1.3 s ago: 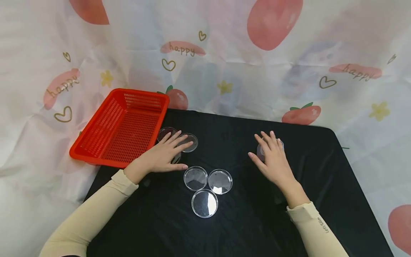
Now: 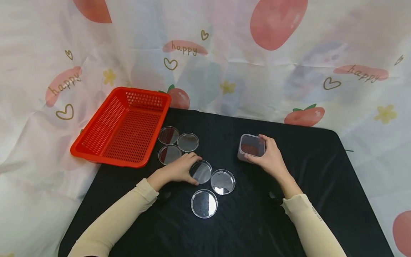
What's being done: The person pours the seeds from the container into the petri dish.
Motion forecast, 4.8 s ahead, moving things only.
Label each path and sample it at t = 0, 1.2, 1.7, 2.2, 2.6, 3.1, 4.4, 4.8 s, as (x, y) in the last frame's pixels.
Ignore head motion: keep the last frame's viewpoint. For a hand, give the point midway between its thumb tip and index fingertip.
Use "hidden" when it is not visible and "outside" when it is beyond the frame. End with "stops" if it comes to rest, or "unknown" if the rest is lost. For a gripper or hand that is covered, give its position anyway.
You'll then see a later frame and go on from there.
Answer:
clear square plastic container: (251, 148) (218, 151) (215, 151) (215, 149) (214, 148) (214, 146) (238, 140) (244, 149)
clear petri dish base: (200, 171) (203, 168) (203, 166) (204, 165) (205, 165) (204, 165) (198, 161) (198, 161)
left hand: (208, 171) (210, 167) (210, 164) (210, 161) (210, 161) (210, 161) (212, 174) (215, 198)
right hand: (260, 145) (226, 150) (224, 150) (223, 148) (220, 148) (218, 148) (245, 138) (255, 147)

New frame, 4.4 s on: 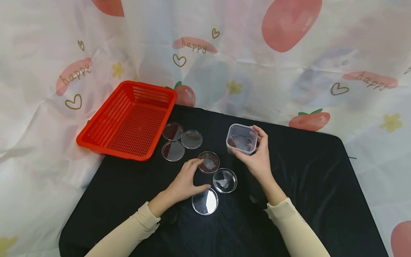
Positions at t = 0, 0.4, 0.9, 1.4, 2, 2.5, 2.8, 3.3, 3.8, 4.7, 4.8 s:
clear square plastic container: (242, 140) (248, 150) (240, 159) (243, 164) (239, 165) (234, 165) stops
clear petri dish base: (205, 201) (207, 201) (221, 183) (223, 175) stops
left hand: (214, 173) (216, 197) (227, 181) (228, 174) stops
right hand: (250, 139) (259, 148) (251, 157) (251, 164) (247, 165) (241, 166) (240, 166) stops

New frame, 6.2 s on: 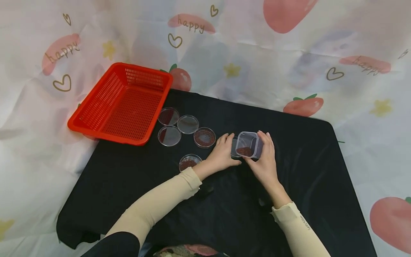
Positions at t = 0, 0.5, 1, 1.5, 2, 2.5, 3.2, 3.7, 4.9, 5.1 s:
clear square plastic container: (249, 145) (249, 145) (241, 146) (238, 146) (235, 146) (234, 145) (235, 144) (233, 144) (265, 139) (268, 139)
clear petri dish base: (239, 149) (237, 153) (226, 155) stops
left hand: (243, 148) (243, 152) (233, 153) (232, 153) (232, 153) (232, 153) (232, 153) (233, 154) (193, 129) (187, 131)
right hand: (258, 145) (258, 145) (250, 146) (246, 146) (242, 145) (241, 146) (241, 146) (239, 147) (277, 137) (280, 136)

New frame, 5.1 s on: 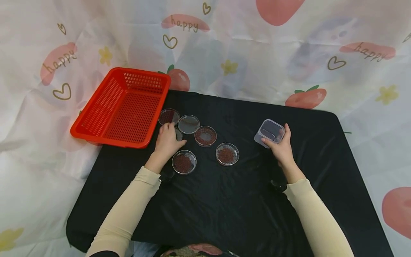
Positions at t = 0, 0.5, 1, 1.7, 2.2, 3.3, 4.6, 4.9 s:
clear petri dish base: (227, 154) (227, 154) (227, 154) (228, 154) (228, 154) (228, 154) (235, 137) (235, 137)
clear petri dish lid: (171, 136) (171, 136) (190, 128) (223, 147) (228, 152) (227, 153) (235, 136) (235, 136)
left hand: (187, 131) (184, 134) (203, 129) (228, 154) (236, 158) (237, 158) (200, 127) (205, 128)
right hand: (282, 131) (265, 133) (239, 152) (240, 152) (241, 153) (239, 154) (244, 134) (226, 137)

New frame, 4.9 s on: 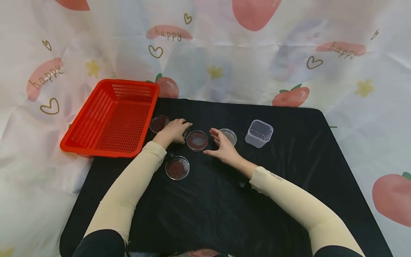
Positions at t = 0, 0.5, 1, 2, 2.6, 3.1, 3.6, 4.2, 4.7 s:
clear petri dish lid: (182, 129) (183, 124) (192, 133) (198, 138) (197, 140) stops
clear petri dish lid: (160, 124) (160, 124) (160, 124) (160, 124) (160, 124) (166, 127) (172, 129) (169, 153) (175, 163)
left hand: (196, 132) (194, 123) (197, 138) (206, 138) (206, 140) (179, 120) (183, 130) (178, 160) (181, 169)
right hand: (216, 139) (210, 139) (210, 138) (211, 138) (209, 139) (196, 156) (191, 162) (191, 159) (192, 158)

